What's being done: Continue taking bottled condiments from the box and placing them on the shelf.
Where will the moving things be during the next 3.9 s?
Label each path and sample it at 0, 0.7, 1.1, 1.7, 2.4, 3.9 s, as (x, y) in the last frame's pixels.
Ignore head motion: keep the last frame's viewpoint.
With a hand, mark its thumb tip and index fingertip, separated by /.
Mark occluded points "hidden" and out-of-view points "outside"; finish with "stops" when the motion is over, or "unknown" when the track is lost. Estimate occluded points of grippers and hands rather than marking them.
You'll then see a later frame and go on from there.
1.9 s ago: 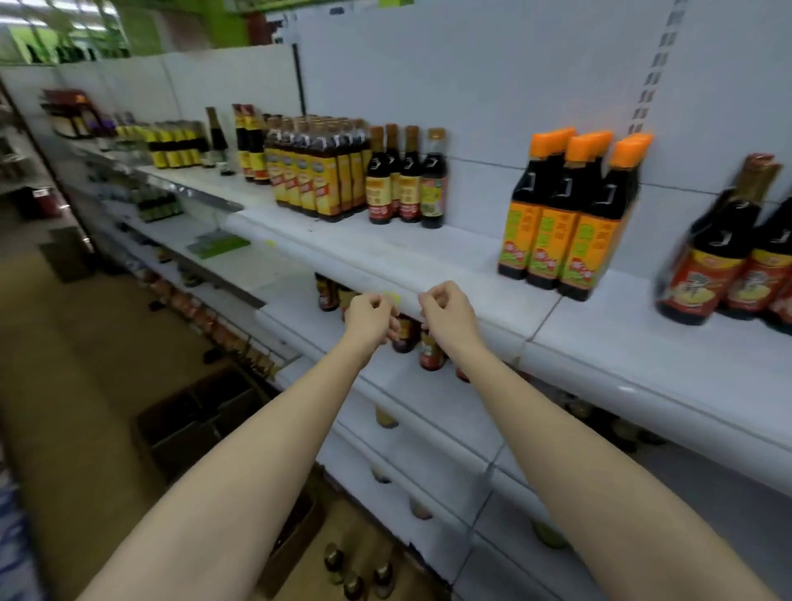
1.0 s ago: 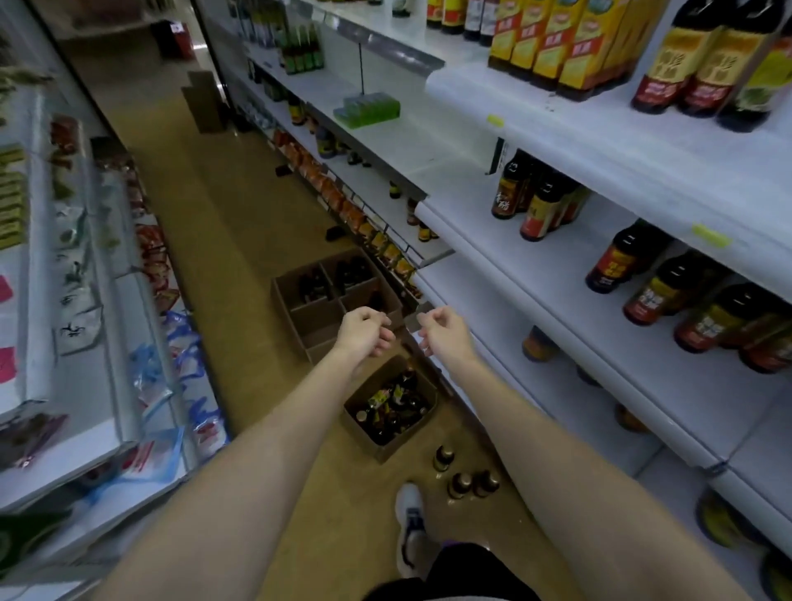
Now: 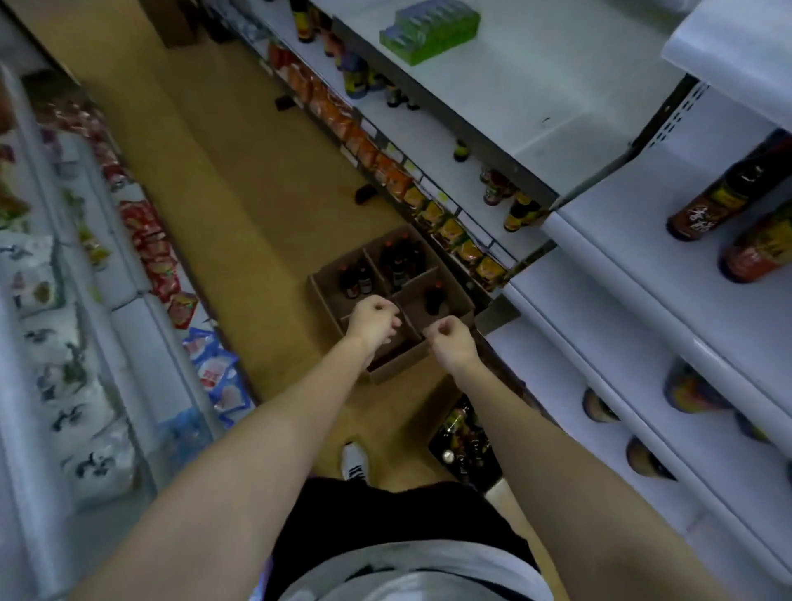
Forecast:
dark sauce bottle with red-yellow label and red cap: (434, 299) (434, 299) (434, 299) (437, 298) (429, 305) outside
left hand: (389, 306)/(397, 312) (391, 233)/(397, 234) (401, 250)/(404, 251) (413, 278)/(416, 276) (404, 293)/(406, 293) outside
right hand: (426, 328)/(428, 333) (424, 252)/(427, 249) (426, 258)/(429, 254) (432, 283)/(440, 283) (423, 284)/(425, 286) outside

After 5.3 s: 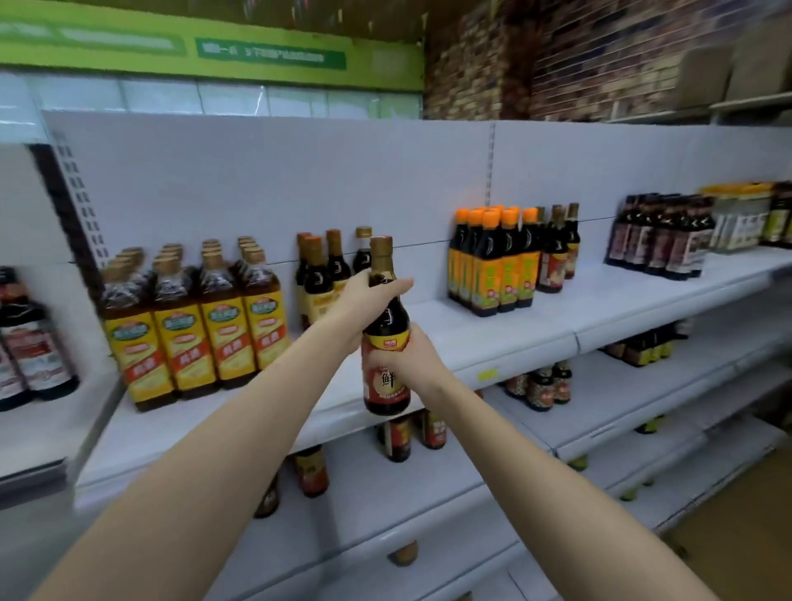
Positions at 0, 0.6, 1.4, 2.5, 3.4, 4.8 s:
dark sauce bottle with red-yellow label and red cap: (385, 337) (520, 281) (601, 262) (564, 252) (564, 252) hidden
left hand: (414, 282)/(399, 286) (535, 247)/(525, 248) (585, 262)/(575, 264) (564, 279)/(542, 272) (568, 284)/(541, 276) outside
right hand: (367, 365)/(373, 339) (508, 298)/(508, 282) (600, 275)/(594, 259) (568, 274)/(571, 270) (572, 275)/(572, 274) outside

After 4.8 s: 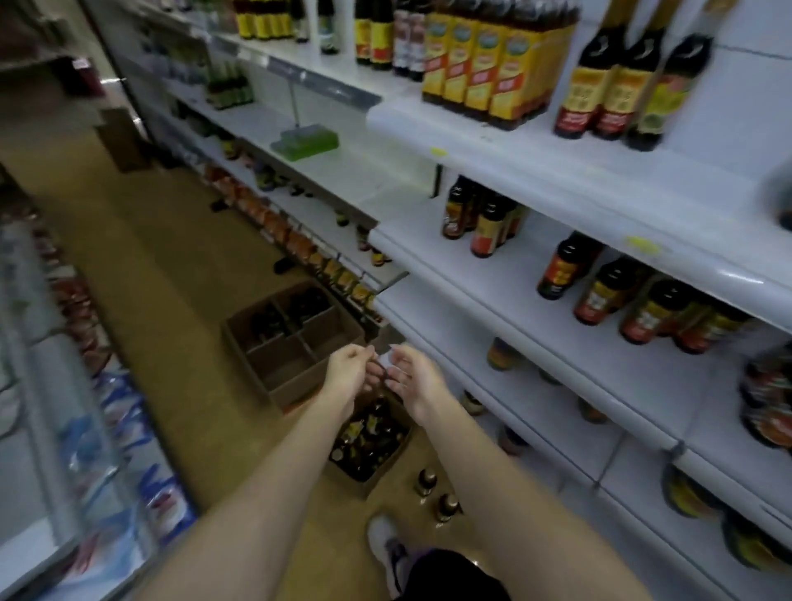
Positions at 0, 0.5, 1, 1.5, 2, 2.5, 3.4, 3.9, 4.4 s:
dark sauce bottle with red-yellow label and red cap: (260, 326) (260, 326) (260, 326) (260, 326) (260, 326) (260, 326) (259, 324) (258, 299) (281, 220)
left hand: (369, 351)/(378, 361) (264, 316)/(269, 322) (217, 284)/(225, 290) (212, 252)/(220, 261) (223, 251)/(227, 258) (238, 272)/(240, 275) (244, 309)/(246, 309) (243, 289)/(247, 289) (272, 224)/(284, 211)
right hand: (387, 351)/(384, 355) (297, 314)/(296, 317) (248, 277)/(249, 284) (239, 243)/(245, 252) (249, 249)/(251, 257) (255, 280)/(254, 278) (253, 312)/(254, 317) (253, 283)/(257, 290) (274, 186)/(280, 190)

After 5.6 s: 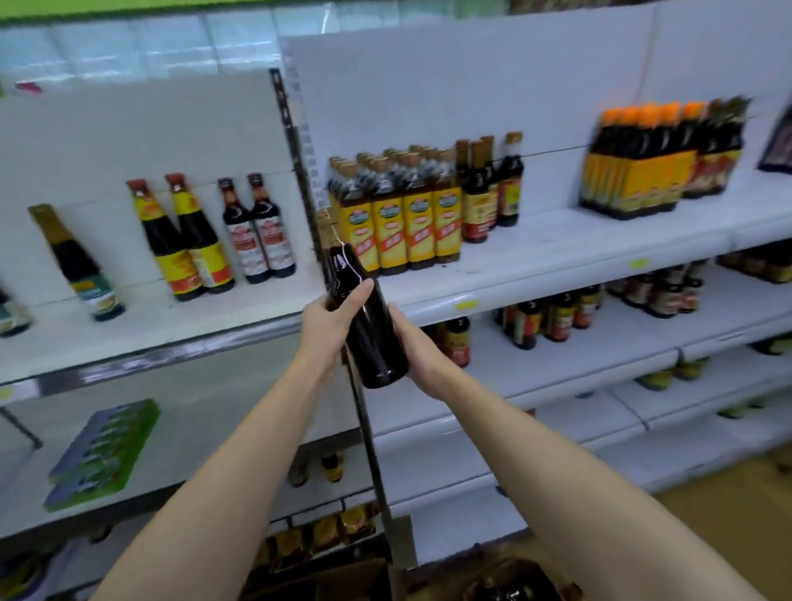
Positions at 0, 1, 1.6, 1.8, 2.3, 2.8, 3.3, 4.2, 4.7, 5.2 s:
dark sauce bottle with red-yellow label and red cap: (364, 312) (676, 188) (744, 163) (754, 158) (782, 159) outside outside (756, 144) stops
left hand: (372, 286)/(367, 300) (692, 111)/(666, 136) (771, 97)/(774, 115) (755, 105)/(765, 118) (790, 108)/(788, 127) outside outside (743, 166)/(725, 172) (733, 179)/(693, 176) (732, 180)/(695, 178)
right hand: (385, 301)/(360, 317) (664, 208)/(643, 217) (704, 192)/(721, 169) (719, 190)/(728, 168) (747, 186)/(745, 169) (777, 187)/(778, 174) outside (746, 170)/(741, 168) stops

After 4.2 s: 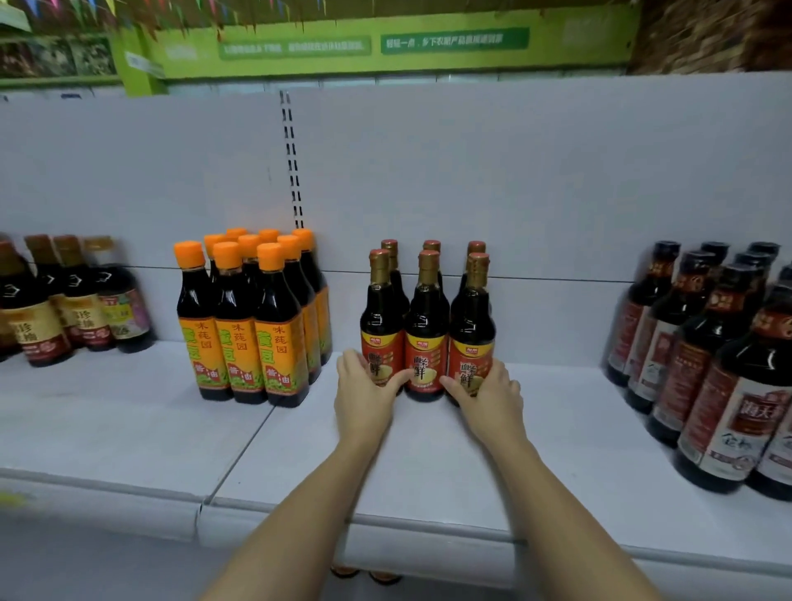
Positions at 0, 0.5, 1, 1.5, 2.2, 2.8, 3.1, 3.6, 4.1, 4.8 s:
left hand: (412, 368)/(372, 371) (423, 384)/(371, 357) (424, 384)/(373, 361) (374, 407)/(358, 403) outside outside outside outside outside outside
right hand: (443, 376)/(483, 365) (450, 376)/(483, 362) (450, 375)/(483, 363) (440, 413)/(450, 413) outside outside outside outside outside outside

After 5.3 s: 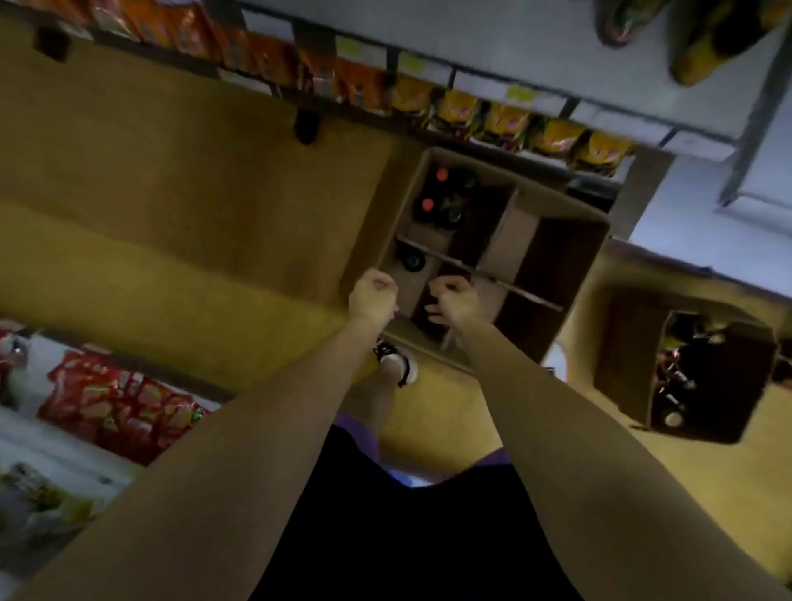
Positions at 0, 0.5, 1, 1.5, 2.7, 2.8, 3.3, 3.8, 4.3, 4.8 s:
soy sauce bottle with red-white label and black cap: (411, 258) (412, 260) (412, 273) (446, 337) outside hidden hidden hidden hidden hidden
left hand: (389, 287)/(395, 287) (388, 287)/(390, 273) (381, 297)/(381, 289) (417, 332)/(418, 328) unknown
right hand: (438, 287)/(434, 288) (401, 272)/(415, 259) (410, 285)/(410, 280) (452, 336)/(455, 338) unknown

